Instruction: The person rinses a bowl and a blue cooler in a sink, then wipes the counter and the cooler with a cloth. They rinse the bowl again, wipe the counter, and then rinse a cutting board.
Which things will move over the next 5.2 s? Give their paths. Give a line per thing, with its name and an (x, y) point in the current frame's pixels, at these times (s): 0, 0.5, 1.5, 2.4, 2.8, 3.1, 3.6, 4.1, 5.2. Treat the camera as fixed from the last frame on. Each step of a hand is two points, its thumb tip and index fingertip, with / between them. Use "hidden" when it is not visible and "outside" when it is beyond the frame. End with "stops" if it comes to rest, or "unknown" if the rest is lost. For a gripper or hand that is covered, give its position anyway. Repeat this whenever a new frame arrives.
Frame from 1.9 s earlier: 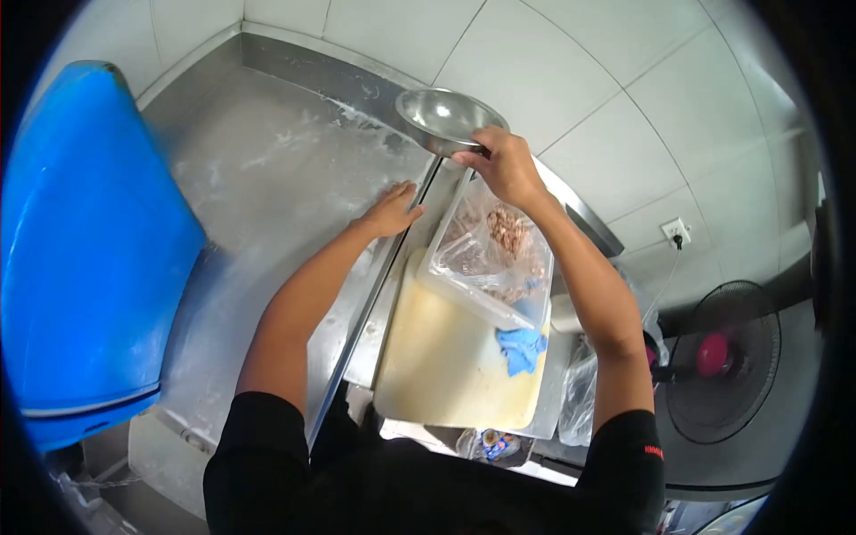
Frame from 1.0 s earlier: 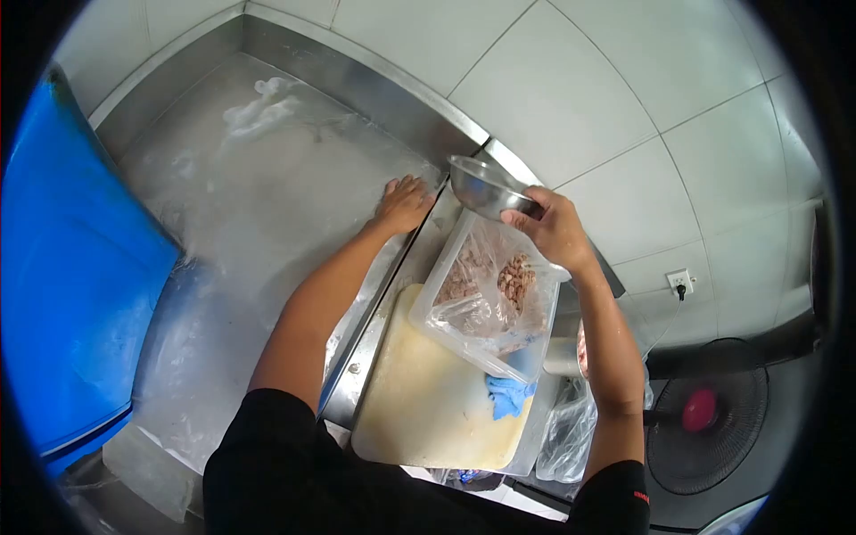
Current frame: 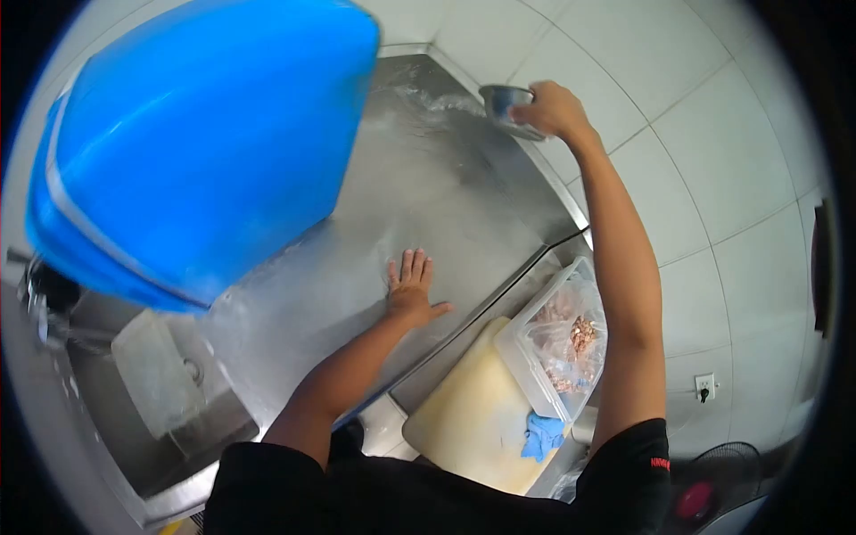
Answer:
stainless steel bowl: (511, 110) (306, 370) (162, 375) (165, 382) (150, 371) (129, 407) (229, 376) (395, 275) (452, 52)
left hand: (450, 305)/(428, 259) (269, 402)/(226, 375) (189, 477)/(181, 467) (190, 477)/(184, 470) (196, 469)/(192, 465) (142, 459)/(160, 443) (217, 404)/(225, 384) (371, 295)/(382, 288) (436, 312)/(423, 270)
right hand: (518, 113)/(534, 107) (330, 386)/(345, 347) (171, 385)/(172, 377) (176, 376)/(180, 379) (171, 373)/(171, 370) (150, 405)/(155, 405) (268, 383)/(282, 374) (417, 331)/(424, 312) (456, 64)/(452, 60)

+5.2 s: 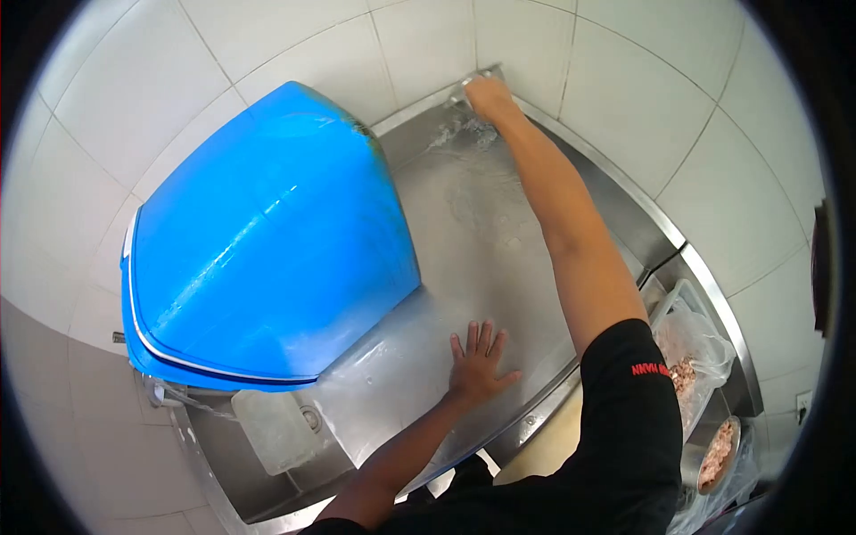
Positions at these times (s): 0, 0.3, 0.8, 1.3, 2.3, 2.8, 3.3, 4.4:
stainless steel bowl: (472, 88) (431, 102) (382, 408) (269, 448) (279, 429) (272, 415) (255, 453) (562, 224)
left hand: (516, 371)/(500, 330) (511, 377)/(493, 335) (377, 463)/(347, 430) (301, 508)/(280, 495) (285, 514)/(271, 505) (300, 508)/(289, 498) (289, 517)/(280, 506) (533, 377)/(511, 341)
right hand: (482, 100)/(477, 97) (452, 114)/(445, 110) (419, 428)/(413, 401) (264, 445)/(262, 434) (294, 428)/(299, 421) (294, 423)/(295, 419) (283, 460)/(282, 456) (585, 231)/(589, 225)

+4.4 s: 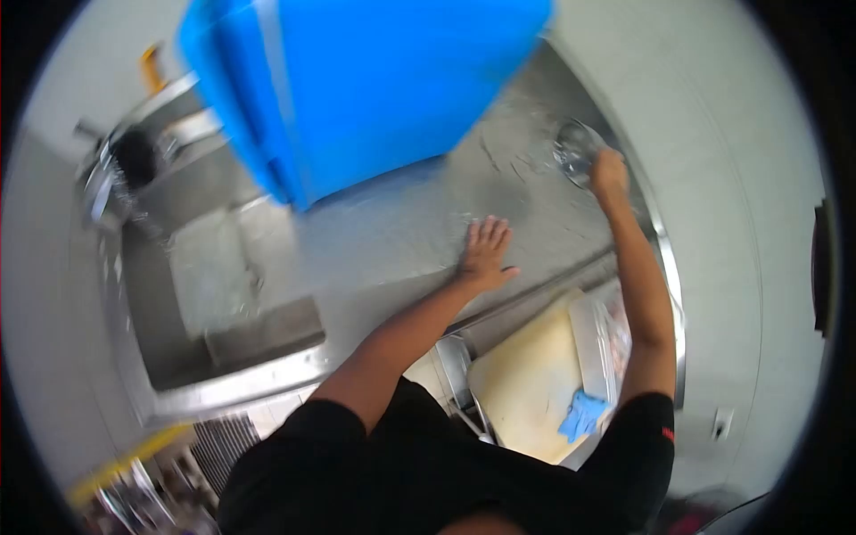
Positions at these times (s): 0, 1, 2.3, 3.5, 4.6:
stainless steel bowl: (579, 152) (200, 258) (212, 250) outside outside
left hand: (515, 267)/(505, 227) (187, 326)/(184, 313) (75, 240)/(59, 186) outside (170, 4)/outside
right hand: (596, 165)/(599, 163) (211, 249)/(212, 235) (252, 250)/(258, 253) outside outside

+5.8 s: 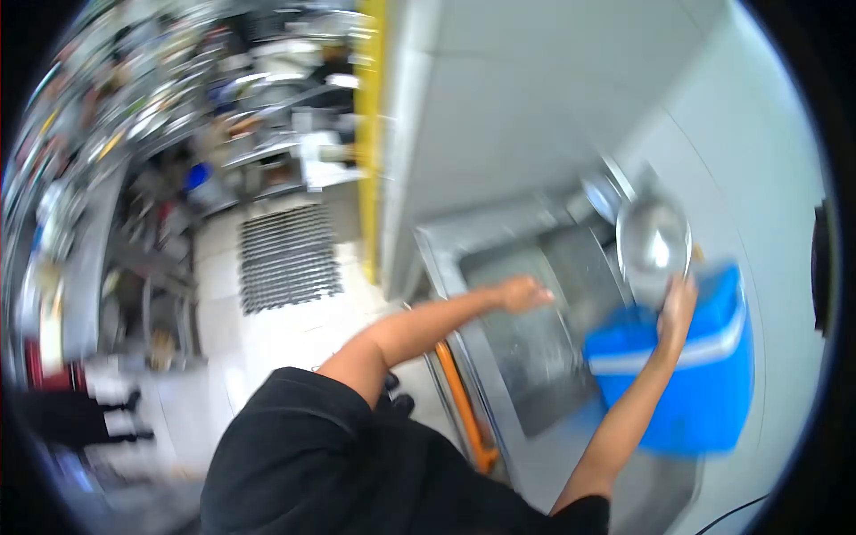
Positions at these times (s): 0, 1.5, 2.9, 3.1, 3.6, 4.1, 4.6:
stainless steel bowl: (654, 249) hidden (515, 324) stops
left hand: (550, 299)/(539, 302) (510, 297)/(488, 272) (494, 301)/(493, 285) (487, 298)/(482, 277) (328, 354)/(316, 351) (284, 429)/(288, 442) (288, 419)/(293, 433)
right hand: (676, 273)/(672, 278) (516, 263)/(518, 259) (588, 262)/(580, 263) (583, 264)/(580, 266) (606, 256)/(601, 261) (619, 277)/(620, 276) (624, 268)/(623, 272)

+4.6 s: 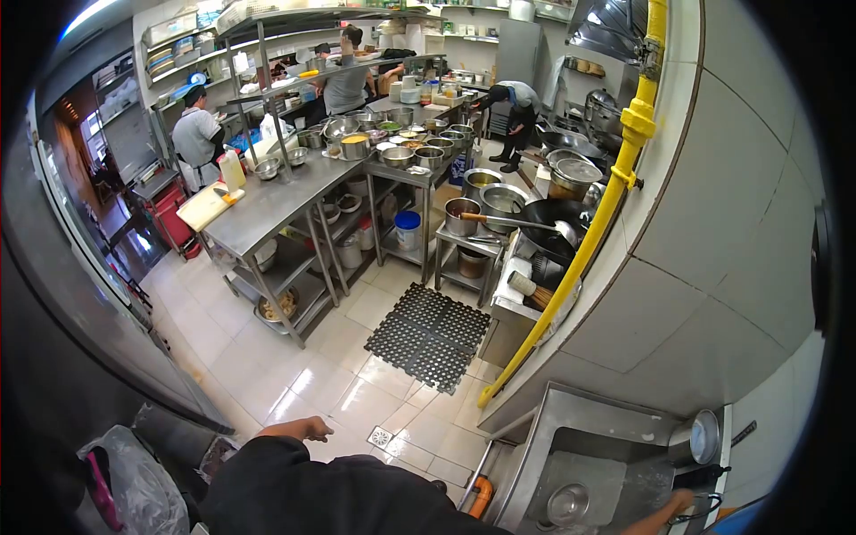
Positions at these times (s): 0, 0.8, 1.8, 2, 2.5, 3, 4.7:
left hand: (335, 430)/(327, 442) (338, 449)/(327, 458) (349, 437)/(344, 450) (353, 450)/(343, 445) (312, 469)/(303, 466) (312, 430)/(311, 442) (303, 412)/(306, 412)
right hand: (681, 495)/(679, 499) (675, 499)/(675, 502) (660, 516)/(659, 524) (652, 512)/(662, 516) (566, 474)/(568, 470) (568, 417)/(589, 402) (388, 405)/(398, 393)

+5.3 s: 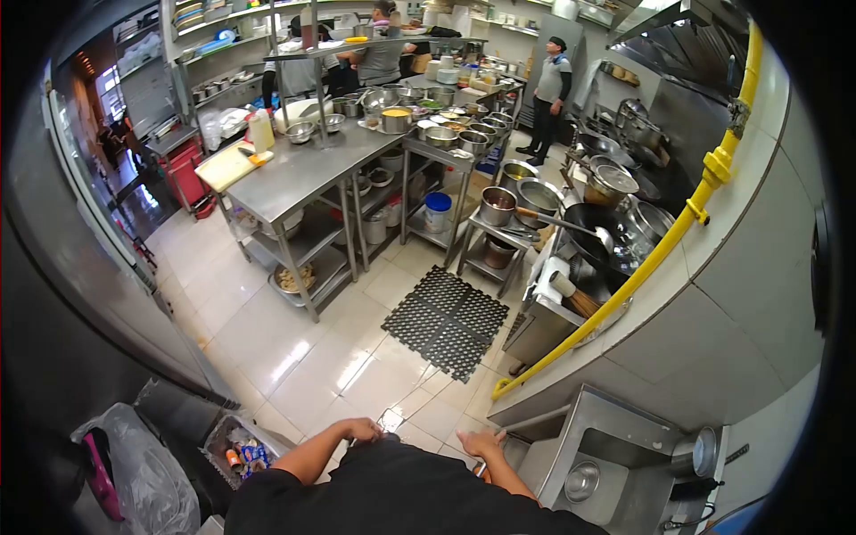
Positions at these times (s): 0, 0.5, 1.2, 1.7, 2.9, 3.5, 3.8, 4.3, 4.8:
left hand: (377, 440)/(385, 440) (381, 347)/(386, 346) (290, 309)/(283, 286) unknown
right hand: (461, 434)/(476, 432) (461, 381)/(466, 376) (466, 316)/(468, 306) unknown

